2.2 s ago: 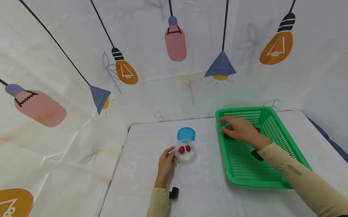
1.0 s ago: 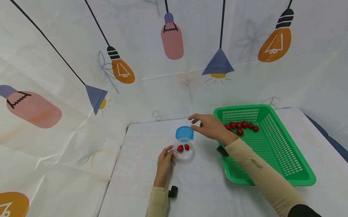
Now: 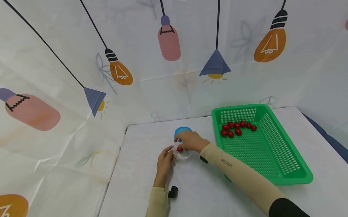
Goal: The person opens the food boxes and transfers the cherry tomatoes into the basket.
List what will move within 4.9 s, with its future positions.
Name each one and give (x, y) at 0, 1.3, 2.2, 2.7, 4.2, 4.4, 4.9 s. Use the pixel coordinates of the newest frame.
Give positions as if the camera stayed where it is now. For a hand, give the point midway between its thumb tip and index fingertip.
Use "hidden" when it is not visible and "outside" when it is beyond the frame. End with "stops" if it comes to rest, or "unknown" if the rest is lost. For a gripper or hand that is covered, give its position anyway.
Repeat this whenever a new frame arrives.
red cherry tomato: (180, 149) (179, 151) (177, 146) (178, 139) (212, 116) (218, 116) (231, 121)
right hand: (177, 146) (180, 155) (177, 150) (179, 142) (213, 118) (219, 118) (232, 123)

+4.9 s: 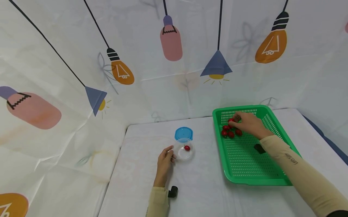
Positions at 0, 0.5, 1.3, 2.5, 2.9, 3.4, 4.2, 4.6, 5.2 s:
red cherry tomato: (232, 121) (240, 125) (241, 131) hidden hidden (243, 133) stops
right hand: (233, 123) (243, 127) (244, 133) (224, 120) (211, 120) (197, 128) (184, 145) (184, 148) (185, 153)

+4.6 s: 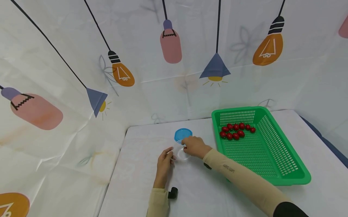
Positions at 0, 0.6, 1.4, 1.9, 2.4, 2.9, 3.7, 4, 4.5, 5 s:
red cherry tomato: hidden hidden hidden hidden hidden hidden (183, 143) (182, 137) (189, 127) (208, 118)
right hand: (183, 149) (184, 154) (183, 156) (186, 155) (186, 156) (184, 155) (180, 148) (180, 142) (188, 130) (207, 120)

